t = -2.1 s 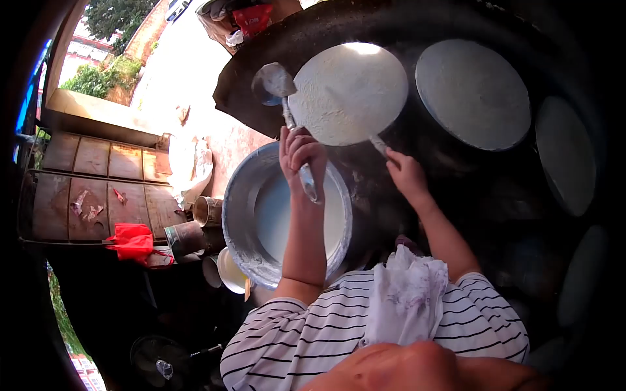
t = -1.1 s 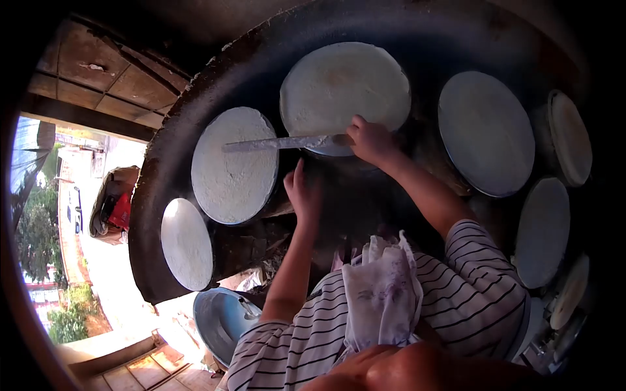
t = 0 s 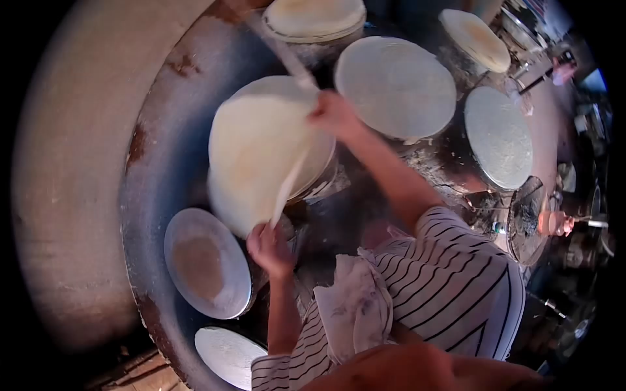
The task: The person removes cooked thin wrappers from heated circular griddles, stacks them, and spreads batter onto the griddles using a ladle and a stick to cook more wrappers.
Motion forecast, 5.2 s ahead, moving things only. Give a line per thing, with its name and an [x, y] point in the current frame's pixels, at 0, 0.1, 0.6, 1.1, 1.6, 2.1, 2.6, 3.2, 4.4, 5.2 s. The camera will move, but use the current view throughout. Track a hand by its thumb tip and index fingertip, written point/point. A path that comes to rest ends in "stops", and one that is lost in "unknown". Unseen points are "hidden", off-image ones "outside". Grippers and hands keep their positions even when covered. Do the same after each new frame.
long flat spreading stick: [291, 64] [395, 36] [455, 45] [482, 57] [513, 46] [529, 50] [515, 58] [393, 100] outside outside
thin round wrapper: [266, 152] [324, 99] [405, 84] [400, 84] [459, 86] [475, 17] [479, 39] [471, 42] stops
left hand: [274, 226]/[272, 223] [331, 171]/[331, 163] [359, 49]/[347, 37] [370, 37]/[362, 40] [433, 77]/[439, 67] outside [463, 38]/[464, 37] [411, 189]/[395, 180] [401, 390]/outside outside
right hand: [313, 116]/[319, 111] [394, 87]/[400, 85] [453, 89]/[463, 92] [477, 91]/[488, 97] [491, 86]/[503, 86] [517, 39]/[525, 44] [506, 62]/[506, 61] [434, 114]/[424, 106] outside outside

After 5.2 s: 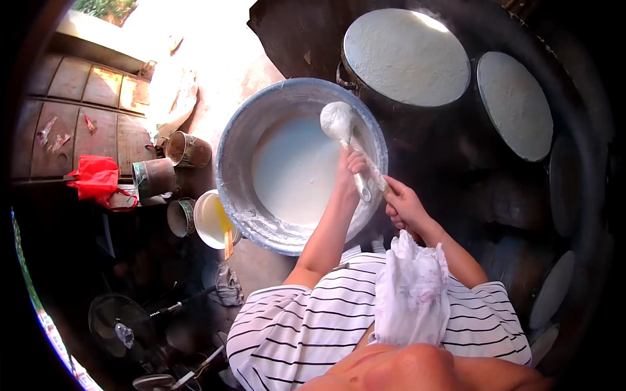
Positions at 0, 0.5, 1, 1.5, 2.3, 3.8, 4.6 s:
metal ladle: [348, 150] [171, 95] [421, 142] [595, 235] [584, 197] [593, 197] [600, 214]
long flat spreading stick: [374, 171] [388, 94] [451, 170] [553, 255] [570, 234] [581, 190] [581, 203]
left hand: [342, 144]/[345, 156] [133, 68]/[151, 147] [418, 130]/[404, 153] [595, 229]/[591, 232] [585, 195]/[584, 195] [585, 207]/[591, 206] [595, 229]/[589, 244]
right hand: [388, 196]/[384, 178] [440, 170]/[405, 119] [452, 229]/[449, 205] [530, 282]/[536, 279] [555, 241]/[561, 239] [576, 211]/[577, 204] [580, 227]/[582, 219]

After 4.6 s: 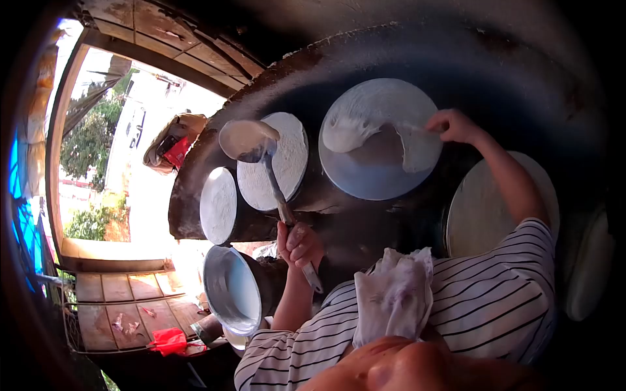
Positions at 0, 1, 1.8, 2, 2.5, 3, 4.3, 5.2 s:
metal ladle: [277, 191] [282, 185] [225, 229] [226, 231] [269, 219] [348, 176] [301, 214] outside
long flat spreading stick: [396, 125] [390, 155] [328, 211] [358, 208] [394, 198] [401, 174] [381, 187] outside
left hand: [279, 217]/[287, 240] [284, 204]/[291, 226] [223, 231]/[225, 245] [226, 234]/[228, 248] [267, 221]/[261, 236] [347, 172]/[336, 188] [300, 207]/[289, 225] outside
right hand: [440, 136]/[428, 127] [443, 154]/[428, 149] [323, 224]/[331, 217] [351, 225]/[361, 217] [400, 237]/[399, 234] [402, 214]/[407, 200] [386, 228]/[393, 216] outside

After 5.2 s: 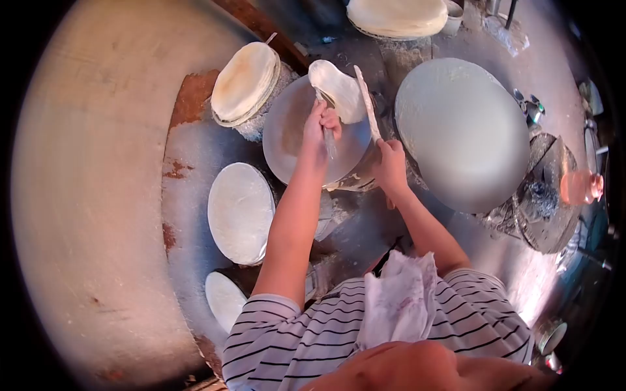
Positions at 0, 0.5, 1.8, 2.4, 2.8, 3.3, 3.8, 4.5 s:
metal ladle: [324, 109] [295, 109] [263, 149] [264, 162] [262, 186] [269, 195] [298, 188] [228, 271]
long flat spreading stick: [372, 117] [332, 106] [317, 128] [296, 119] [298, 125] [290, 135] [325, 111] [316, 211]
left hand: [322, 102]/[319, 105] [302, 109]/[293, 99] [259, 153]/[264, 165] [264, 165]/[274, 177] [262, 188]/[272, 200] [264, 196]/[271, 204] [295, 187]/[299, 202] [228, 273]/[241, 289]
right hand: [378, 159]/[377, 143] [356, 136]/[349, 125] [355, 152]/[346, 147] [339, 111]/[330, 113] [341, 106]/[332, 109] [328, 106]/[320, 109] [368, 91]/[355, 93] [324, 227]/[324, 217]

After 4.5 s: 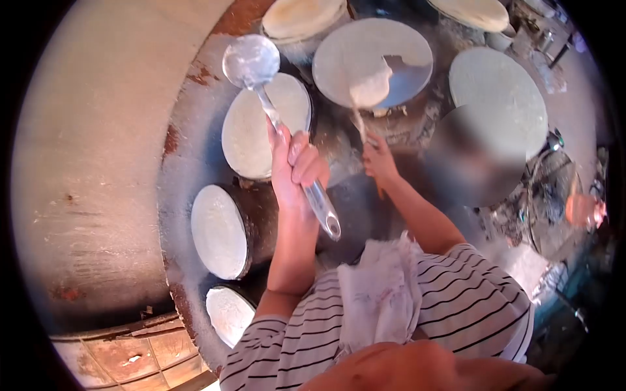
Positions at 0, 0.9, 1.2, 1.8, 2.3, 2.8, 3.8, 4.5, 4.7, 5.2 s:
metal ladle: [277, 125] [327, 101] [390, 63] [384, 52] [379, 65] [387, 45] [360, 263] [361, 365] [342, 379] hidden
long flat spreading stick: [361, 127] [411, 95] [417, 61] [420, 73] [426, 89] [408, 82] [408, 145] [274, 365] [267, 371] [241, 369]
left hand: [273, 132]/[285, 152] [327, 110]/[327, 104] [387, 69]/[383, 59] [373, 55]/[377, 65] [374, 61]/[374, 71] [377, 54]/[384, 66] [375, 274]/[406, 287] [356, 368]/[352, 363] [341, 378]/[347, 365] [238, 366]/[240, 355]
right hand: [365, 145]/[366, 137] [430, 113]/[425, 106] [435, 82]/[430, 70] [443, 100]/[437, 88] [447, 114]/[441, 108] [449, 96]/[442, 89] [446, 129]/[434, 128] [291, 340]/[289, 338] [258, 339]/[256, 342] [238, 335]/[228, 336]

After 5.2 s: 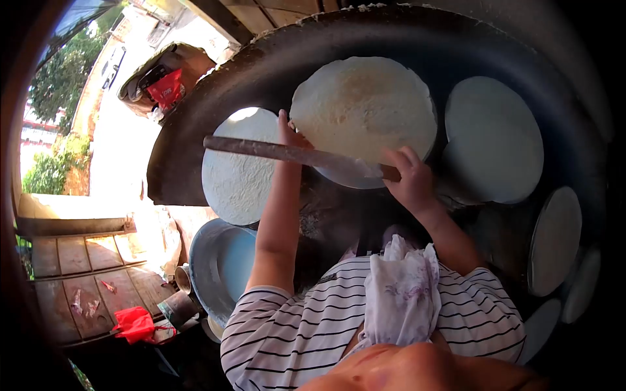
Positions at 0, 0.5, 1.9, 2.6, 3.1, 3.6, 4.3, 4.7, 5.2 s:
long flat spreading stick: [303, 156] [472, 75] [594, 240] [593, 273] hidden hidden hidden outside outside
thin round wrapper: [364, 112] [401, 94] [542, 233] [564, 268] [575, 277] hidden [582, 295] stops
left hand: [283, 112]/[303, 111] [378, 94]/[345, 54] [575, 193]/[572, 188] [592, 256]/[595, 256] unknown
right hand: [386, 172]/[386, 156] [493, 141]/[496, 145] [572, 269]/[571, 271] [576, 290]/[577, 288] unknown

